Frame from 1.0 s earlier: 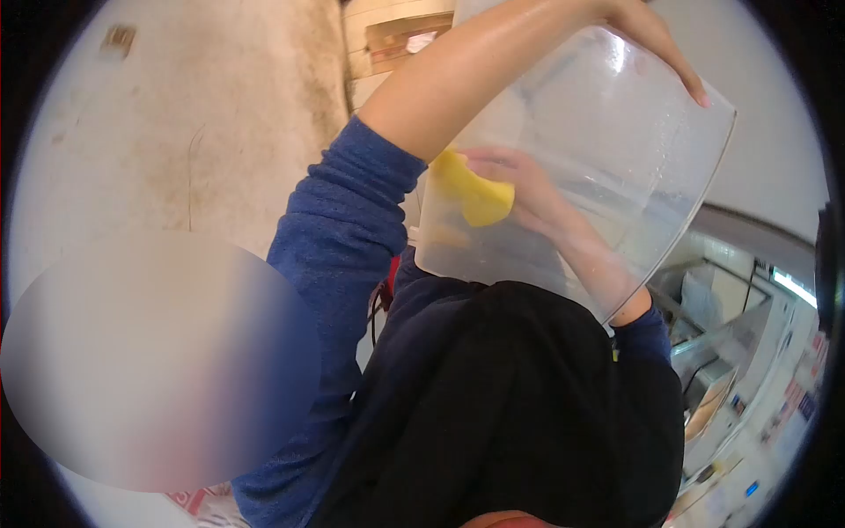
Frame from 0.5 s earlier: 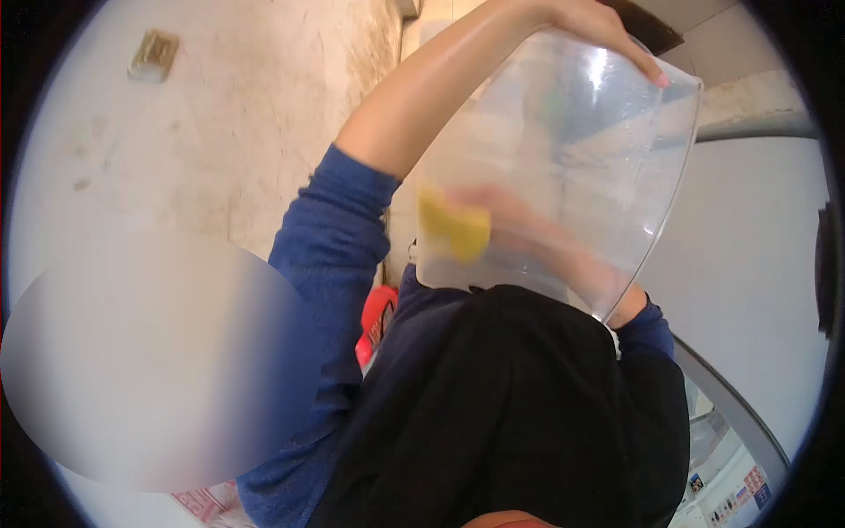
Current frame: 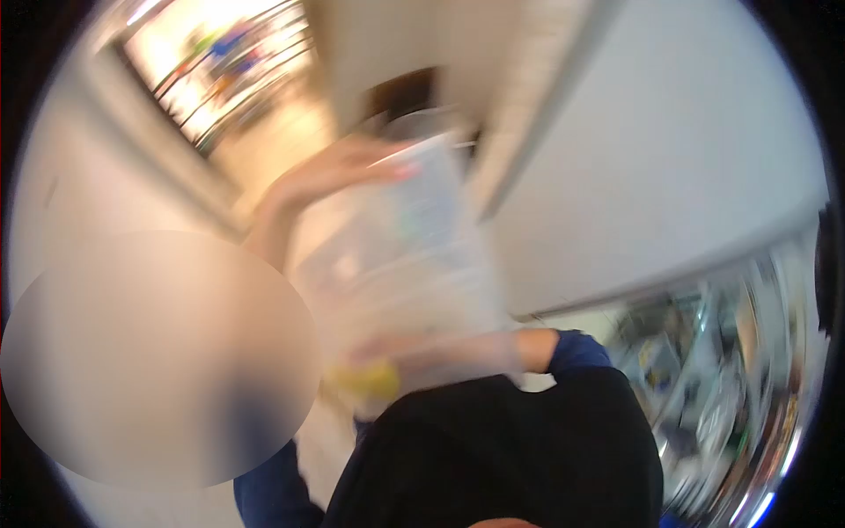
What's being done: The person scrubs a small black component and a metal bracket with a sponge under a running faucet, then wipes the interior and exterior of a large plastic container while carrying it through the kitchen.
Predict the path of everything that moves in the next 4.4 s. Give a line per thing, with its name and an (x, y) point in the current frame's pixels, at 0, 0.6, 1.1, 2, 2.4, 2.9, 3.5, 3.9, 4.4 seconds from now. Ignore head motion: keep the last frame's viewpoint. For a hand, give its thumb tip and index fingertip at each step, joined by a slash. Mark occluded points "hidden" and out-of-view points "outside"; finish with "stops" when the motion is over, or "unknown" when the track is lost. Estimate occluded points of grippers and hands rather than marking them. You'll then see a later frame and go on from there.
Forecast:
large clear plastic container: (403, 271) (472, 342) (549, 368) (459, 273) (331, 205) (262, 182) (237, 121) (236, 107) (231, 72)
yellow sponge: (366, 379) (343, 387) (492, 423) (395, 363) (266, 252) (239, 152) (227, 96) (233, 69) (238, 49)
left hand: (412, 174)/(413, 153) (536, 249)/(530, 247) (605, 273)/(594, 268) (474, 173)/(480, 168) (343, 111)/(357, 114) (264, 97)/(280, 101) (234, 70)/(244, 74) (228, 67)/(235, 74) (236, 36)/(244, 42)
right hand: (359, 374)/(346, 370) (339, 382)/(337, 373) (503, 411)/(475, 393) (391, 337)/(376, 338) (264, 242)/(258, 236) (232, 145)/(226, 148) (229, 86)/(225, 85) (229, 87)/(224, 86) (242, 51)/(238, 51)

